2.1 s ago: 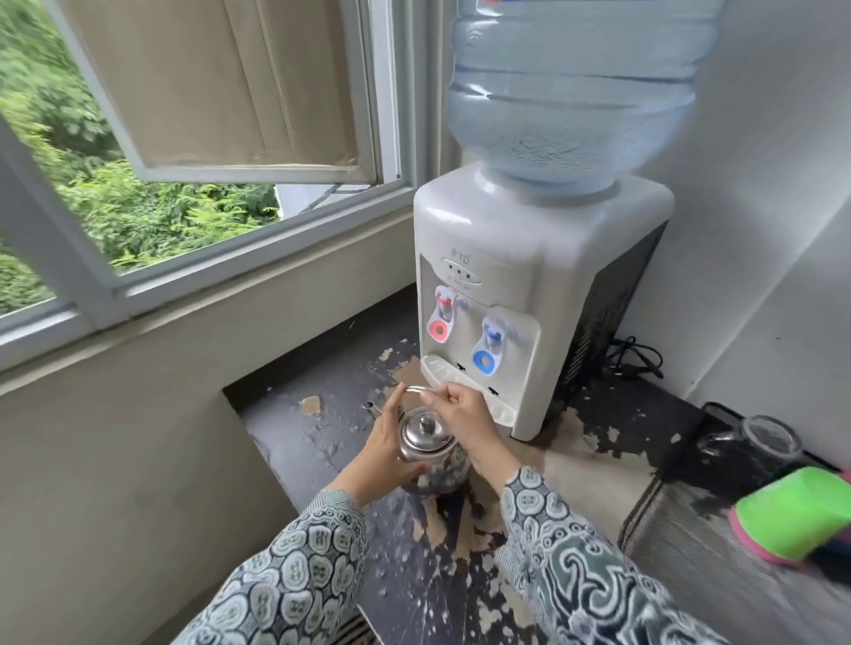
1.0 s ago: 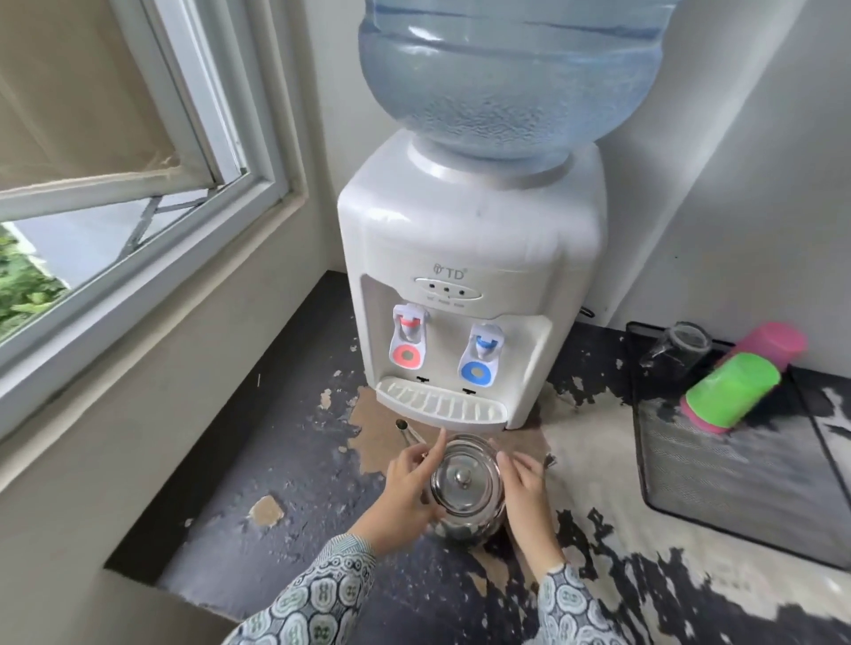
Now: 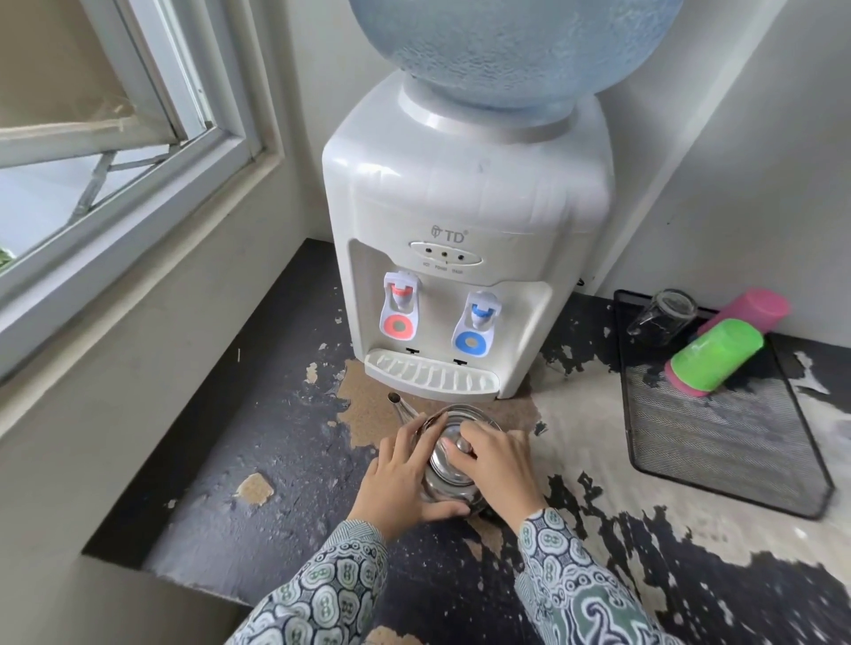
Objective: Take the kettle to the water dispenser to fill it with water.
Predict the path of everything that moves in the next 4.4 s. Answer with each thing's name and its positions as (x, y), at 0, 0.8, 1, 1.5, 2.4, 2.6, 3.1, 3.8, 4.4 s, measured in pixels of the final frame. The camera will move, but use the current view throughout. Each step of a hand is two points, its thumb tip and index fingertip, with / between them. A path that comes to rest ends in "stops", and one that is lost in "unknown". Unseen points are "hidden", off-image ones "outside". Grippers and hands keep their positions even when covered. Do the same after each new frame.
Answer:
stainless steel kettle: (452, 465) (459, 458) (454, 455) (441, 449) (430, 443) (449, 411) (463, 386) (472, 376) (478, 375)
round steel kettle lid with knob: (459, 447) (550, 418) (541, 468) (529, 482) (536, 484) stops
left hand: (474, 512)/(445, 412) (468, 516)/(453, 417) (448, 509)/(461, 413) (441, 486)/(473, 471) (459, 479)/(390, 403) (479, 450)/(409, 359) (486, 402)/(432, 332) (503, 400)/(453, 330) (507, 402)/(450, 340)
right hand: (446, 439)/(465, 451) (553, 429)/(551, 437) (540, 481)/(553, 479) (532, 459)/(533, 437) (488, 443)/(487, 441) (508, 412)/(506, 413) (519, 385)/(515, 389) (479, 347)/(490, 360) (507, 344)/(487, 363)

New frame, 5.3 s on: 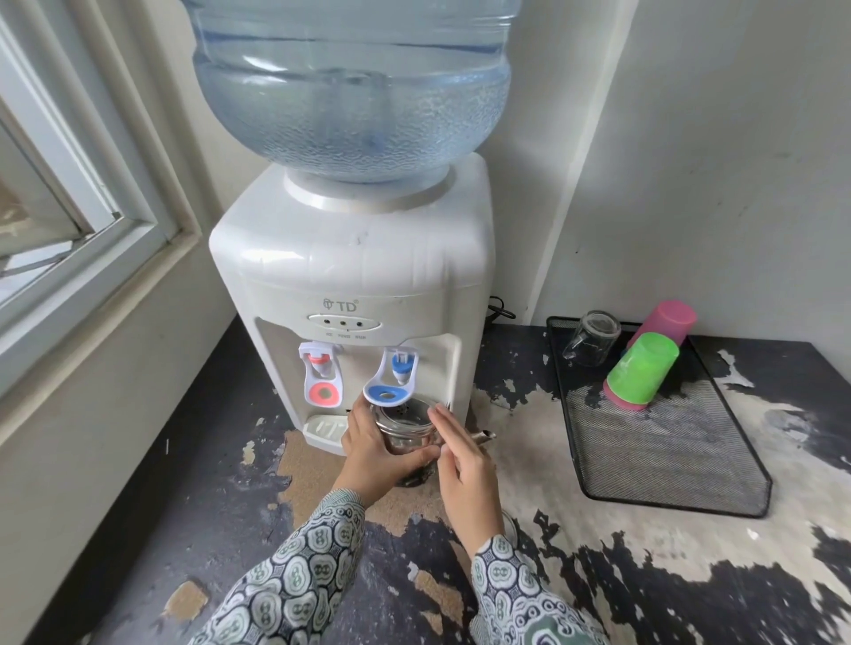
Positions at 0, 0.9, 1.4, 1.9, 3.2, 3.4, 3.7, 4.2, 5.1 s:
stainless steel kettle: (407, 434) (407, 433) (399, 433) (399, 433) (399, 443) (396, 443) (402, 430) (402, 460) (394, 520)
left hand: (446, 454)/(381, 397) (444, 446)/(380, 395) (428, 441)/(383, 396) (429, 443)/(384, 401) (424, 442)/(379, 393) (425, 444)/(375, 390) (438, 451)/(380, 389) (430, 495)/(362, 420) (425, 573)/(349, 486)
right hand: (445, 449)/(431, 404) (432, 460)/(432, 406) (404, 414)/(399, 413) (395, 398)/(403, 400) (400, 413)/(415, 422) (401, 415)/(410, 425) (423, 409)/(434, 409) (420, 471)/(439, 444) (483, 509)/(483, 501)

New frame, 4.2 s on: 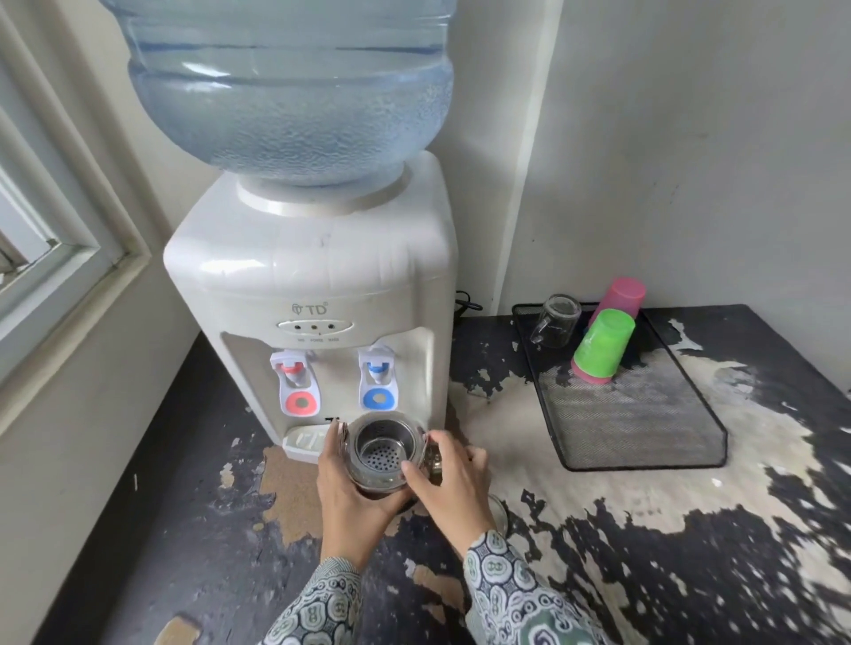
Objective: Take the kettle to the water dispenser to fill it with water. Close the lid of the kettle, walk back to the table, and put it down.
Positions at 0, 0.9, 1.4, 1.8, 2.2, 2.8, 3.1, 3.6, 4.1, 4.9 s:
stainless steel kettle: (387, 456) (386, 517) (385, 518) (379, 522) (375, 523) (372, 525) (372, 523) (382, 524) (385, 526) outside
round steel kettle lid with knob: (497, 516) (477, 520) (486, 495) (403, 487) (383, 505) (376, 511) (379, 510) (379, 499) (385, 505) outside
left hand: (419, 486)/(342, 423) (422, 563)/(337, 491) (421, 562)/(337, 491) (420, 561)/(336, 493) (416, 557)/(335, 493) (415, 560)/(333, 489) (417, 563)/(333, 488) (390, 515)/(358, 497) (395, 492)/(385, 502) outside
right hand: (406, 464)/(422, 437) (471, 494)/(470, 487) (485, 506)/(484, 485) (402, 501)/(401, 476) (377, 519)/(374, 490) (376, 514)/(350, 484) (376, 519)/(356, 488) (392, 479)/(380, 480) (418, 455)/(404, 492) outside

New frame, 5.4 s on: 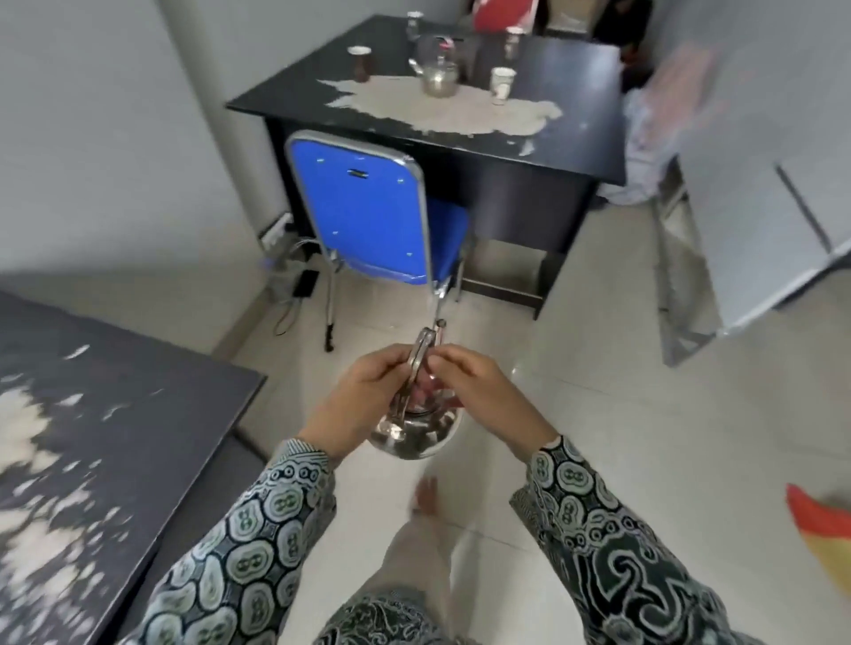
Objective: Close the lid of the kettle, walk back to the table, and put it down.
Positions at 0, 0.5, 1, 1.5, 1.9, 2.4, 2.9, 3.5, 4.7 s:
stainless steel kettle: (415, 416) (570, 234) (657, 134) (668, 82) (655, 33) (639, 12) outside outside (482, 22)
round steel kettle lid with knob: (420, 396) (572, 222) (658, 124) (664, 71) (651, 25) (634, 3) outside outside (479, 18)
left hand: (410, 367)/(439, 363) (558, 207)/(584, 202) (650, 113)/(654, 113) (658, 51)/(654, 58) outside/(642, 20) outside outside outside (494, 47)/(483, 32)
right hand: (428, 356)/(412, 361) (577, 196)/(567, 208) (664, 100)/(659, 113) (669, 40)/(670, 51) (653, 11)/(652, 15) outside outside outside (486, 9)/(483, 6)

